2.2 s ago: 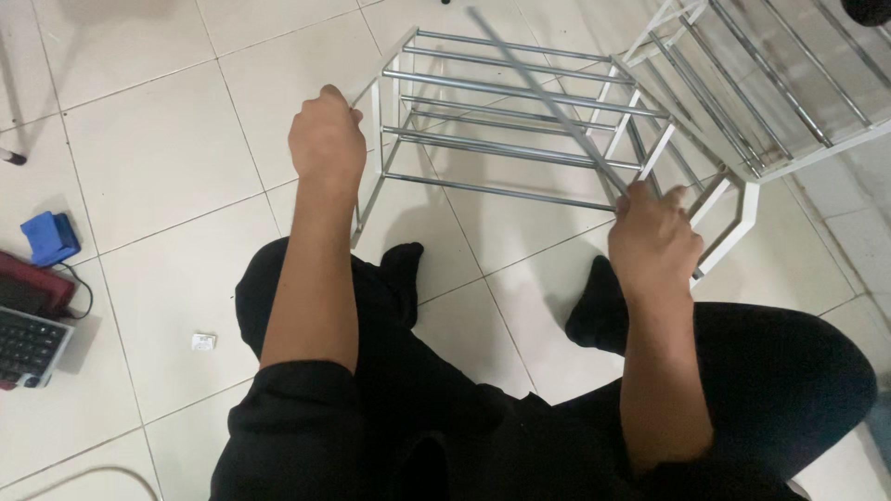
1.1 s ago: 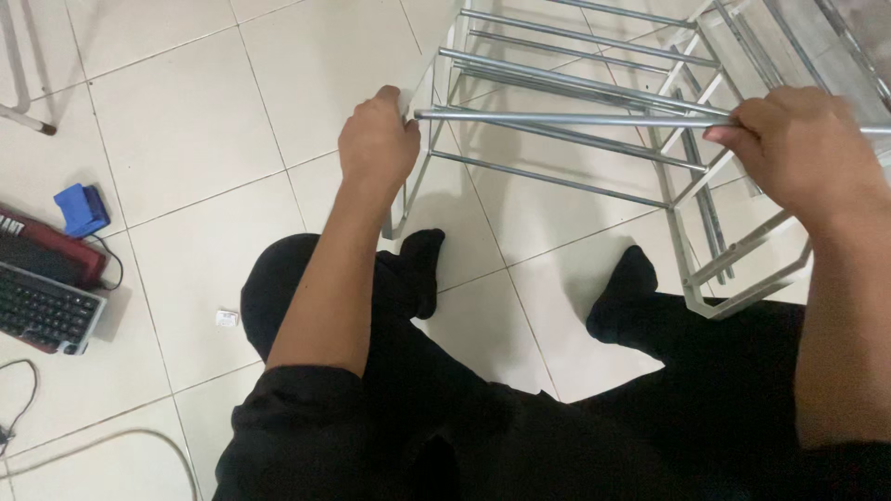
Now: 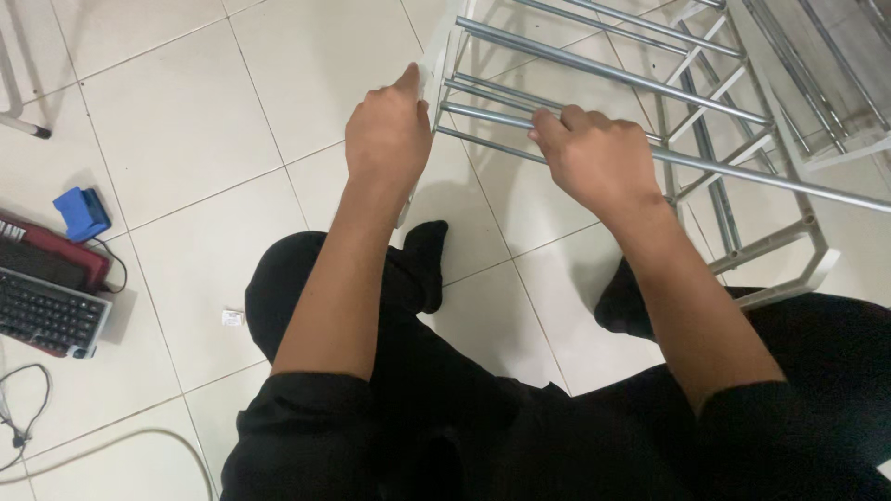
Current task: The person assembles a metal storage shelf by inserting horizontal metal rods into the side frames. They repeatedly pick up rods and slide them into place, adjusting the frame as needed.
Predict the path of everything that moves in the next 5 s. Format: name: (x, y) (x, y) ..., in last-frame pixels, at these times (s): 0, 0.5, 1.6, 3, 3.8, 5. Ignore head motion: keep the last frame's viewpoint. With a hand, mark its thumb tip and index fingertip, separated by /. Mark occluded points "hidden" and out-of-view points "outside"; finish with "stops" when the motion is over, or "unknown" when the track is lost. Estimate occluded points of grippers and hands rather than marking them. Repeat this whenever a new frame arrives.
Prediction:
white shelf frame with metal rods: (599, 97) (608, 119) (603, 107) (631, 109) (645, 128) (651, 121)
silver metal rod: (661, 156) (626, 206) (791, 154) (751, 106) (573, 187) (621, 232)
left hand: (418, 106)/(409, 72) (429, 108)/(428, 46) (439, 76)/(431, 29) (425, 134)/(411, 127) (442, 103)/(426, 78) (450, 126)/(434, 107)
right hand: (536, 126)/(546, 121) (500, 187)/(521, 179) (721, 122)/(778, 95) (682, 92)/(699, 77) (524, 138)/(532, 127) (513, 169)/(531, 171)

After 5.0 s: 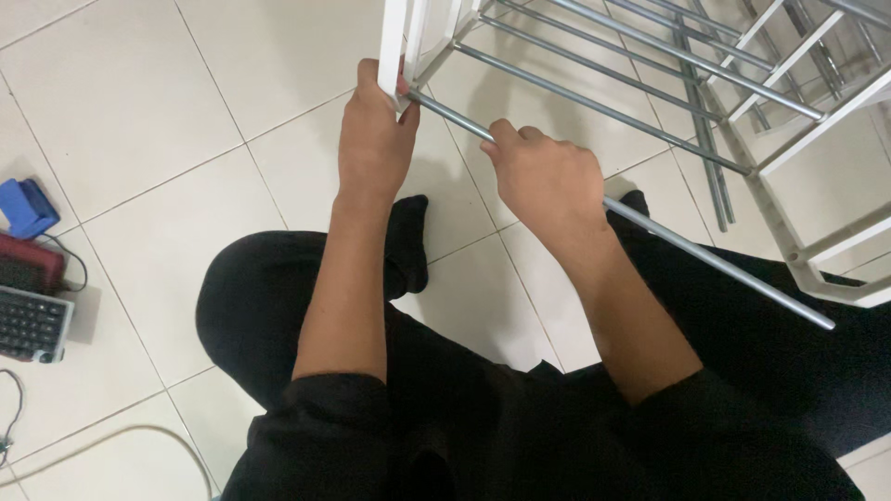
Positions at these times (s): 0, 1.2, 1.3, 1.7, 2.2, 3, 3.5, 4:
white shelf frame with metal rods: (640, 77) (630, 70) (626, 71) (624, 74) (613, 68) (629, 76) (646, 82) (625, 88)
silver metal rod: (613, 206) (602, 176) (599, 172) (575, 191) (559, 194) (556, 182) (555, 175) (570, 165)
left hand: (415, 100)/(394, 80) (408, 95)/(380, 76) (412, 96)/(385, 80) (414, 99)/(381, 58) (400, 111)/(391, 89) (404, 96)/(397, 82) (396, 101)/(391, 80) (399, 100)/(392, 87)
right hand: (489, 145)/(509, 145) (478, 127)/(492, 126) (476, 120)/(491, 134) (466, 141)/(480, 131) (457, 123)/(467, 150) (493, 147)/(504, 157) (507, 166)/(530, 164) (541, 141)/(559, 177)

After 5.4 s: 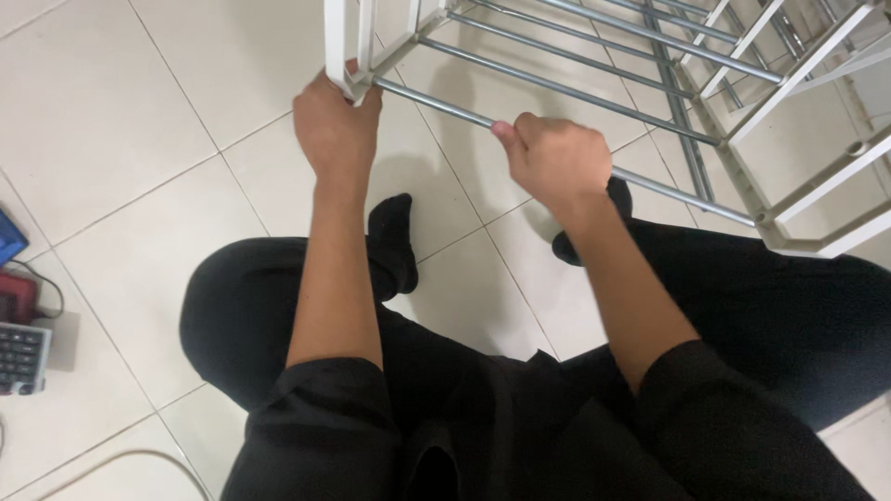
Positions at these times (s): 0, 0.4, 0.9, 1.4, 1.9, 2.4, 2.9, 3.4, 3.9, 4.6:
white shelf frame with metal rods: (592, 63) (587, 53) (589, 43) (585, 39) (578, 41) (583, 21) (560, 32) (528, 19) (514, 32) outside
silver metal rod: (564, 150) (559, 145) (560, 140) (554, 145) (546, 140) (536, 145) (503, 150) (500, 142) (473, 145) (469, 98)
left hand: (374, 86)/(354, 71) (373, 89)/(352, 66) (369, 87)/(347, 68) (367, 88)/(344, 69) (367, 90)/(344, 72) (363, 85)/(342, 70) (353, 81)/(334, 65) (306, 80)/(264, 74) (594, 198)/(623, 141) (653, 134)/(679, 92)
right hand: (496, 129)/(529, 151) (490, 121)/(519, 139) (499, 117)/(520, 133) (508, 143)/(538, 138) (514, 122)/(545, 158) (625, 143)/(644, 153) (742, 192)/(804, 183) (802, 82)/(859, 54) (771, 42)/(827, 10) (666, 160)/(704, 113)

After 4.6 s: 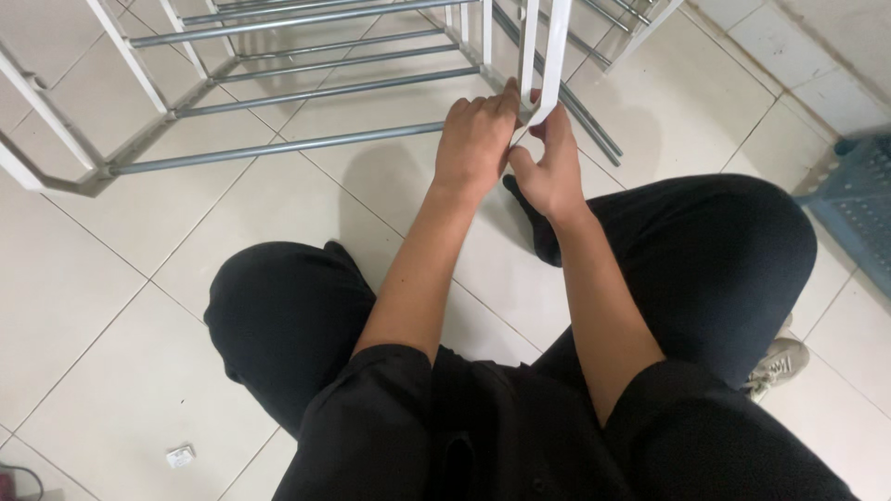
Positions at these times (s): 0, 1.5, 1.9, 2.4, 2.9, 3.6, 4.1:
white shelf frame with metal rods: (306, 49) (318, 58) (319, 62) (351, 49) (344, 48) stops
silver metal rod: (317, 143) (333, 154) (343, 158) (392, 140) (388, 128) (378, 137) (377, 136)
left hand: (505, 128)/(511, 84) (503, 125)/(506, 102) (510, 129)/(515, 103) (413, 155)/(398, 164) (249, 167)/(179, 214) (278, 156)/(144, 200) (272, 149)/(142, 193)
right hand: (524, 149)/(539, 98) (526, 127)/(539, 97) (525, 126)/(539, 97) (584, 91)/(590, 77) (587, 77)/(590, 59) (528, 75)/(561, 60) (531, 84)/(554, 67)

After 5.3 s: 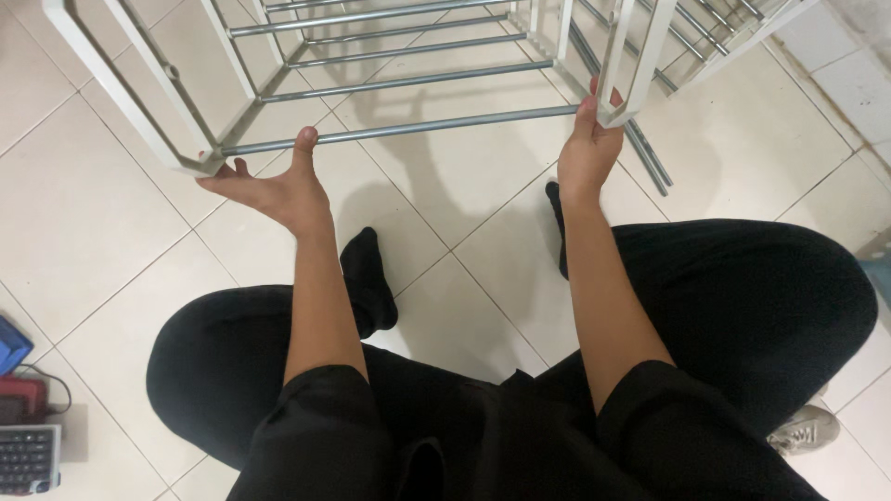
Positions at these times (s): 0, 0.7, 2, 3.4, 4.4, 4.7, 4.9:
white shelf frame with metal rods: (390, 35) (395, 62) (392, 84) (373, 46) (392, 57) (383, 71) (392, 70)
silver metal rod: (406, 128) (422, 160) (446, 198) (452, 187) (439, 186) (433, 193) (429, 192)
silver metal rod: (613, 109) (613, 109) (613, 109) (595, 99) (492, 71) (489, 128) (501, 122)
left hand: (313, 129)/(197, 156) (302, 146)/(223, 111) (510, 201)/(506, 159) (570, 139)/(563, 135) (461, 148)/(449, 123) (397, 187)/(377, 170) (368, 203)/(332, 203)
right hand: (593, 102)/(605, 81) (577, 120)/(594, 115) (556, 167)/(559, 169) (614, 169)/(623, 158) (540, 125)/(543, 114) (519, 148)/(532, 138) (542, 157)/(543, 145)

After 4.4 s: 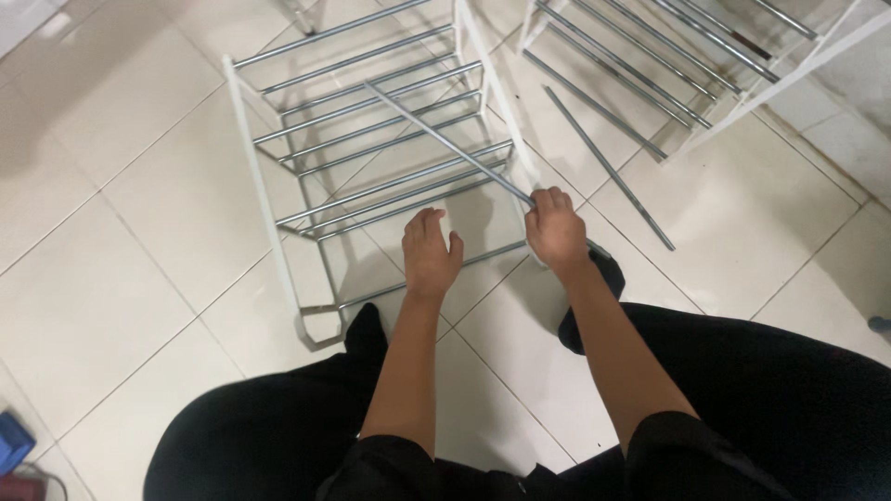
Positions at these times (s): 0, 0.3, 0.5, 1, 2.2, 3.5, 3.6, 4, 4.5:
silver metal rod: (434, 273) (429, 276) (424, 275) (403, 276) (397, 256) stops
silver metal rod: (480, 167) (485, 215) (499, 205) (482, 128) (394, 226) (384, 215) (373, 209) (370, 208) (404, 218)
left hand: (454, 235)/(441, 212) (392, 272)/(371, 257) (363, 288)/(326, 289) (301, 279)/(264, 284) (214, 246)/(191, 242) (208, 245)/(175, 230) (219, 242)/(197, 233) (213, 245)/(191, 238) (224, 254)/(185, 235)
right hand: (533, 210)/(535, 199) (514, 230)/(526, 220) (537, 236)/(538, 224) (540, 192)/(548, 191) (416, 233)/(418, 220) (381, 223)/(427, 227) (366, 219)/(408, 212) (355, 219)/(365, 207) (375, 235)/(370, 222)

